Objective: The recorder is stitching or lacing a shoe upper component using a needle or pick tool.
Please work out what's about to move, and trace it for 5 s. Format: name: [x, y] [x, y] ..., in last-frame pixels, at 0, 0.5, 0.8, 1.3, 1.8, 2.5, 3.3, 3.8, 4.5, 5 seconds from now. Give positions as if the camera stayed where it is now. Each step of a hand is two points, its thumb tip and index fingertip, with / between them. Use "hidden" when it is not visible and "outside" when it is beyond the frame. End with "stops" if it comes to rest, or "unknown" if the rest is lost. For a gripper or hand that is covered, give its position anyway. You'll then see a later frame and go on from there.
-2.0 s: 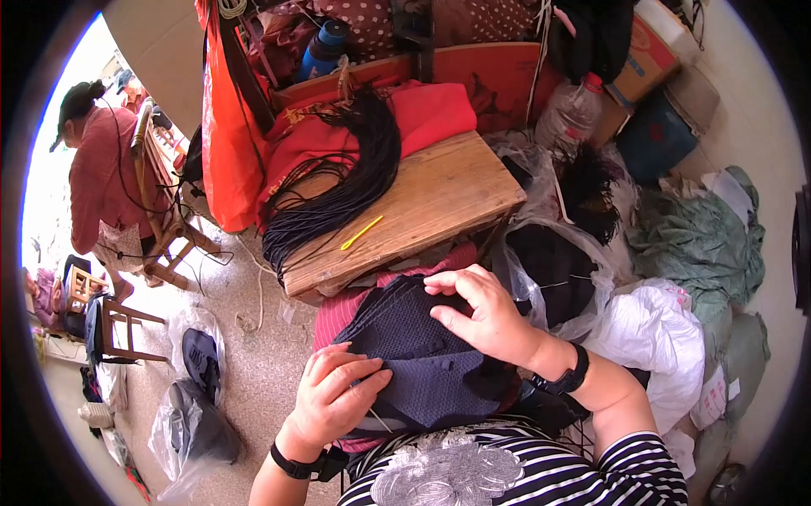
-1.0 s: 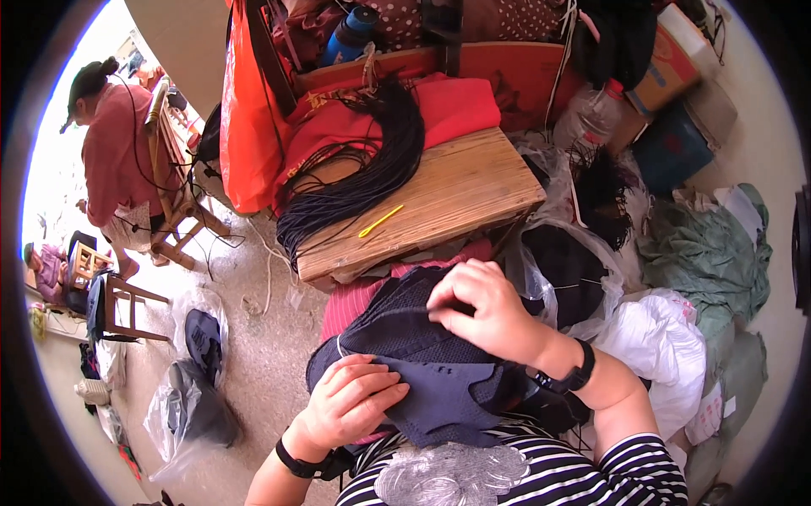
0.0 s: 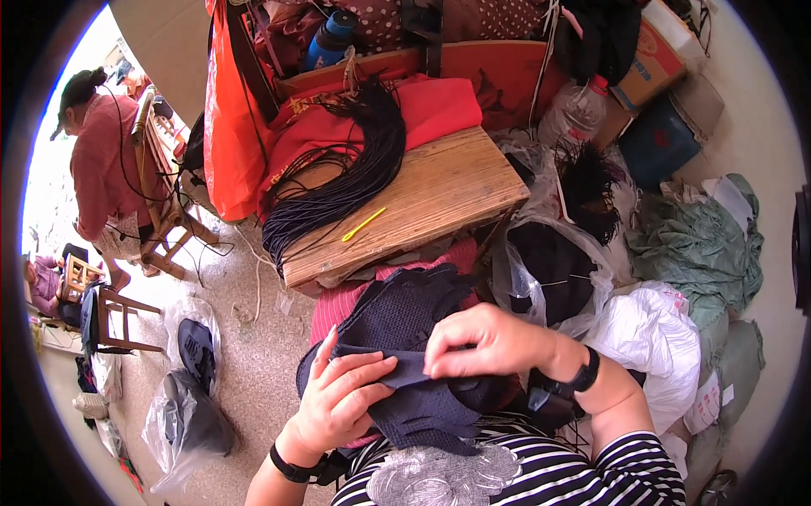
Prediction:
left hand: [369, 397]/[385, 383] [378, 407]/[402, 385] [379, 408]/[403, 388] [385, 407]/[396, 385] [390, 408]/[402, 381] [393, 422]/[396, 387] [391, 420]/[399, 393] [392, 421]/[401, 389] [396, 423]/[409, 382] [393, 424]/[407, 385]
right hand: [436, 359]/[431, 356] [426, 312]/[433, 287] [432, 314]/[437, 299] [463, 379]/[460, 370] [436, 313]/[440, 290] [451, 366]/[448, 361] [452, 384]/[449, 378] [444, 291]/[450, 282] [443, 285]/[444, 266] [461, 306]/[462, 293]

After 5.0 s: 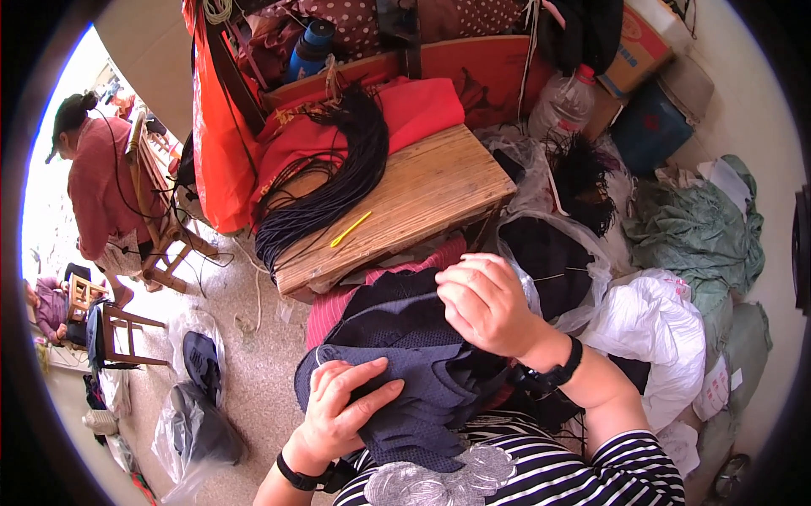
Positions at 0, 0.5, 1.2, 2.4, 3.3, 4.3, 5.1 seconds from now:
right hand: [448, 304]/[448, 292] [436, 280]/[438, 270] [439, 303]/[441, 290] [445, 293]/[445, 286] [451, 290]/[448, 277] [452, 291]/[455, 280] [428, 279]/[427, 258]

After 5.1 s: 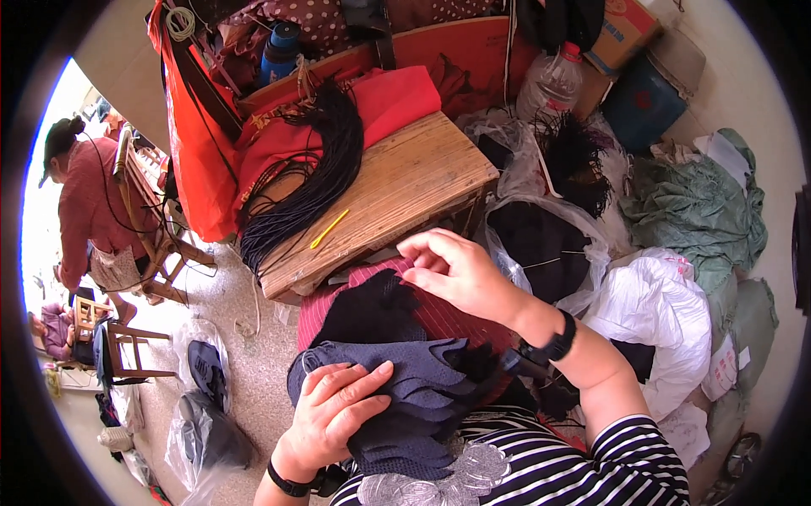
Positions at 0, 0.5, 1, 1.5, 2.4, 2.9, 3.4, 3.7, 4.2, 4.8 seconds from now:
stack of navy shoe uppers: [395, 367] [387, 370] [394, 374] [389, 375] [397, 379] [393, 380] [399, 380] [398, 378] [396, 384] [382, 358]
pale rubber band: [305, 362] [304, 367] [304, 369] [304, 369] [304, 368] [303, 372] [305, 370] [303, 369] [301, 369] [334, 410]
left hand: [375, 428]/[382, 398] [372, 432]/[395, 402] [377, 436]/[400, 408] [382, 443]/[395, 396] [383, 436]/[398, 398] [379, 443]/[397, 404] [377, 442]/[399, 402] [377, 445]/[396, 401] [377, 450]/[396, 404] [318, 342]/[293, 294]
right hand: [408, 276]/[406, 254] [425, 375]/[421, 369] [391, 297]/[390, 286] [415, 385]/[409, 376] [424, 316]/[424, 308] [433, 367]/[432, 365] [411, 323]/[402, 306] [420, 349]/[402, 339] [408, 359]/[403, 348] [587, 274]/[576, 274]

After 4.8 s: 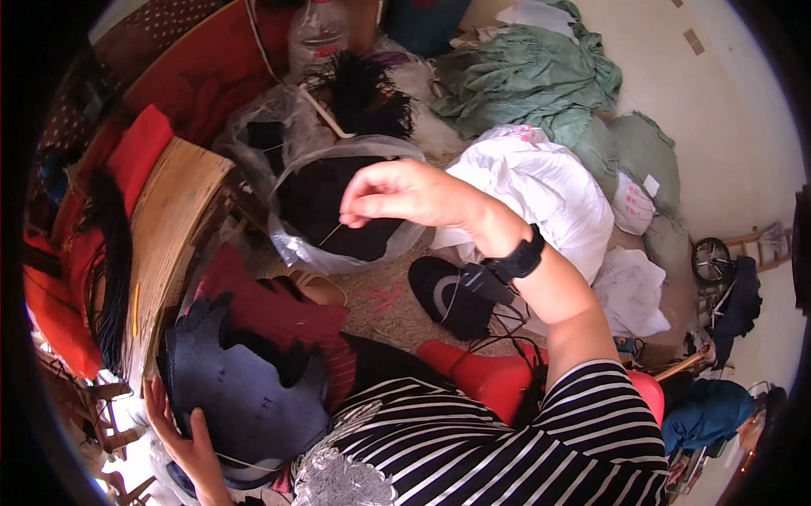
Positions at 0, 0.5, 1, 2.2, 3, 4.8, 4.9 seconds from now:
stack of navy shoe uppers: [247, 395] [252, 396] [232, 402] [206, 414] [205, 364] [240, 351] [240, 347]
pale rubber band: [243, 463] [235, 456] [228, 454] [195, 420] [169, 379] hidden hidden
left hand: [189, 413]/[148, 385] [198, 451]/[184, 423] [212, 467]/[198, 431] [157, 479]/[116, 391] [219, 412]/[181, 365] [208, 398]/[209, 358] [208, 398]/[209, 355]
right hand: [356, 207]/[347, 214] [356, 303]/[352, 302] [242, 396]/[213, 329] [220, 407]/[174, 358] [197, 351]/[168, 336] [255, 337]/[245, 313] [260, 336]/[246, 310]

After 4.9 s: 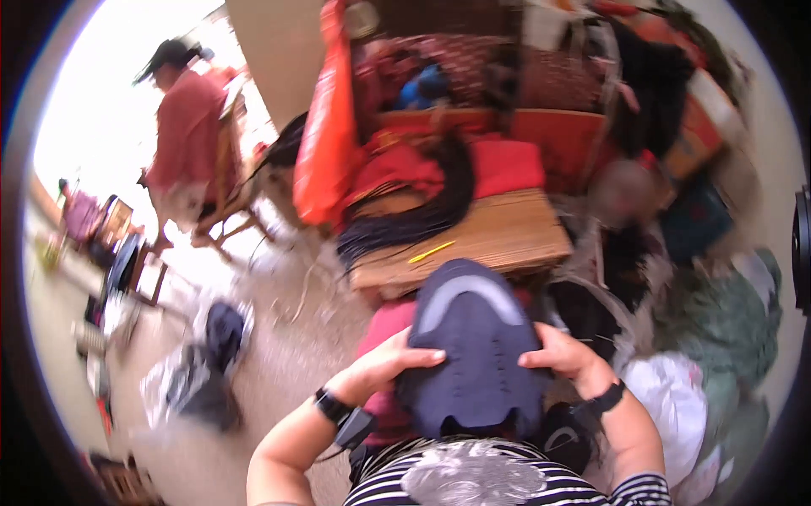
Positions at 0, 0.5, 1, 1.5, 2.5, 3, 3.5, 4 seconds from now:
stack of navy shoe uppers: [474, 348] [456, 361] [444, 361] [451, 366] [306, 380] [312, 384] [324, 375] [324, 375]
single navy shoe upper: hidden hidden hidden hidden hidden [338, 389] [345, 395] [292, 375]
left hand: [446, 355]/[454, 330] [430, 369]/[445, 334] [418, 364]/[429, 345] [411, 366]/[422, 346] [322, 394]/[323, 388] [330, 400]/[309, 394] [335, 402]/[314, 402] [292, 359]/[285, 336]
right hand: [516, 359]/[502, 334] [522, 359]/[503, 343] [511, 374]/[492, 356] [508, 362]/[486, 350] [524, 344]/[516, 353] [526, 342]/[518, 350] [513, 337]/[505, 347] [500, 341]/[487, 345]

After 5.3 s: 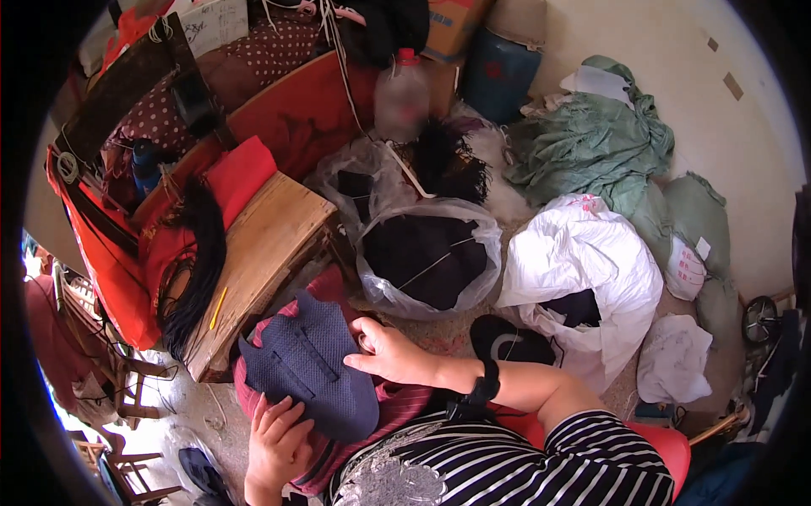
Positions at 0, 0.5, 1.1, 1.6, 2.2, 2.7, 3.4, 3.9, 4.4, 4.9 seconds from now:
pale rubber band: hidden hidden [305, 282] [299, 241] [286, 301] [279, 353] [261, 370] [256, 370] [267, 369] [276, 368]
left hand: [306, 439]/[308, 426] [327, 430]/[309, 409] [288, 372]/[282, 363] [281, 371]/[278, 364] [270, 341]/[254, 310] [252, 349]/[259, 344] [235, 370]/[241, 362] [231, 368]/[235, 359] [239, 367]/[244, 359] [249, 367]/[255, 361]
right hand: [344, 359]/[347, 335] [353, 346]/[350, 331] [306, 277]/[294, 277] [293, 226]/[287, 226] [265, 329]/[258, 328] [416, 279]/[407, 275] [545, 379]/[557, 379] [546, 378]/[555, 386] [575, 384]/[596, 402] [531, 425]/[530, 388]

